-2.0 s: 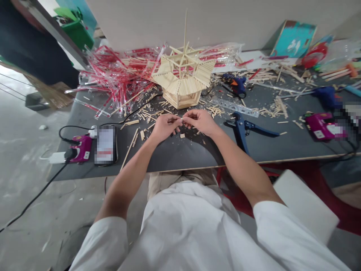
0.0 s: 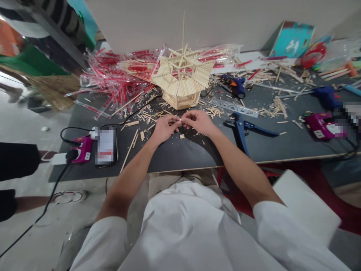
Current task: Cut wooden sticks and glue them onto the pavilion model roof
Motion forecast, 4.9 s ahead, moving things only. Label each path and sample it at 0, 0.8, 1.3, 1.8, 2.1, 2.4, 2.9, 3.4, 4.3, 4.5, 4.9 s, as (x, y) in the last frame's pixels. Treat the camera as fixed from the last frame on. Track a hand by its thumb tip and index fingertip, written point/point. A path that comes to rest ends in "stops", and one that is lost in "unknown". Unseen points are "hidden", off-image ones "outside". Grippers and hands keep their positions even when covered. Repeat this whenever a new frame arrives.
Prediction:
blue hand cutter: (244, 126) (244, 126) (244, 126) (244, 126) (244, 126) (244, 126) (244, 126) (244, 126) (220, 138) (204, 137) (195, 130)
thin wooden stick: (182, 120) (182, 120) (182, 120) (182, 120) (182, 120) (182, 119) (182, 119) (182, 117) (181, 115) stops
left hand: (182, 122)/(180, 123) (181, 123)/(180, 122) (182, 123)/(180, 122) (181, 124)/(180, 122) (181, 123)/(181, 122) (182, 121)/(181, 123) (182, 120)/(181, 123) (179, 117)/(178, 120) (177, 116)/(177, 118) (176, 114)/(175, 115) (176, 115)/(176, 115)
right hand: (182, 120)/(182, 121) (181, 120)/(182, 122) (182, 121)/(182, 122) (181, 121)/(182, 122) (181, 121)/(182, 122) (181, 121)/(183, 122) (181, 121)/(182, 122) (217, 127)/(219, 121) (226, 141)/(223, 151) (206, 139)/(205, 149) (191, 132)/(192, 141)

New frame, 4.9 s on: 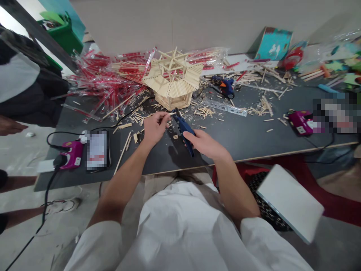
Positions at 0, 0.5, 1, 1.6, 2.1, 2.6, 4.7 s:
blue hand cutter: (185, 130) (180, 127) (179, 127) (178, 125) (180, 123) (209, 122) (235, 123)
left hand: (169, 116)/(169, 116) (171, 116)/(171, 118) (171, 116)/(171, 117) (170, 116)/(170, 117) (170, 115)/(170, 116) (175, 129)/(174, 131) (168, 134)/(171, 134)
right hand: (183, 132)/(185, 141) (176, 133)/(184, 141) (175, 134)/(179, 140) (178, 129)/(181, 137) (183, 130)/(186, 137) (210, 130)/(216, 136) (161, 110)/(158, 110)

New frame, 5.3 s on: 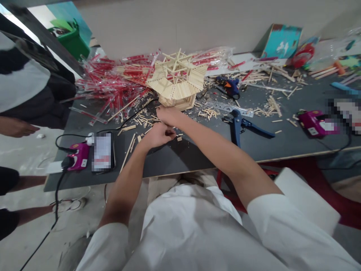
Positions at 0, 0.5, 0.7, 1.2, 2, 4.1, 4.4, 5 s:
short wooden stick: hidden hidden (172, 121) (175, 120) (174, 118) hidden hidden (178, 125)
small wooden stick piece: hidden (170, 118) (178, 118) (179, 119) (178, 117) hidden hidden hidden
longer wooden stick: hidden hidden hidden hidden hidden (143, 117) (149, 114) (187, 114)
left hand: (173, 136)/(175, 137) (173, 132)/(174, 133) (172, 122)/(172, 123) (177, 122)/(176, 121) (176, 120)/(175, 119) (177, 134)/(176, 132) (176, 131)/(177, 127) (176, 126)/(177, 126)
right hand: (162, 113)/(159, 113) (173, 119)/(170, 119) (180, 118)/(182, 116) (178, 122)/(183, 120) (178, 119)/(178, 116) (147, 118)/(145, 118) (155, 119)/(155, 121) (181, 118)/(182, 118)

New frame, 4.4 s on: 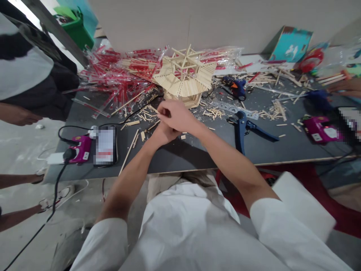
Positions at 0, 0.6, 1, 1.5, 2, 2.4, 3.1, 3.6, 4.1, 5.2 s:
short wooden stick: hidden (183, 123) (184, 126) (163, 106) (172, 112) (180, 118) stops
longer wooden stick: (155, 110) (193, 112) (192, 110) (211, 99) (235, 94) (190, 113) (188, 115) stops
left hand: (180, 129)/(181, 125) (181, 123)/(182, 123) (184, 128)/(185, 129) (164, 110)/(164, 112) unknown
right hand: (160, 115)/(160, 117) (187, 115)/(187, 116) (185, 116)/(187, 114) (203, 100)/(204, 100) (227, 90)/(228, 93) (184, 115)/(187, 114) (181, 117)/(184, 117) (182, 116)/(185, 117) (181, 117)/(184, 118) (180, 118)/(184, 119)

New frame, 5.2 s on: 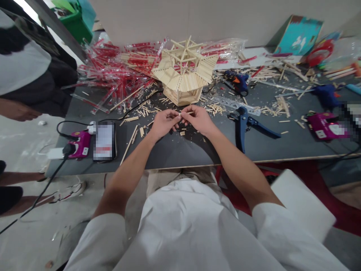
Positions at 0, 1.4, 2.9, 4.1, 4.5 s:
blue hand cutter: (246, 123) (246, 123) (246, 123) (247, 125) (229, 129)
right hand: (179, 114)/(183, 115) (179, 114)/(182, 116) (179, 116)/(183, 117) (241, 134)/(256, 126) (233, 129)/(229, 137)

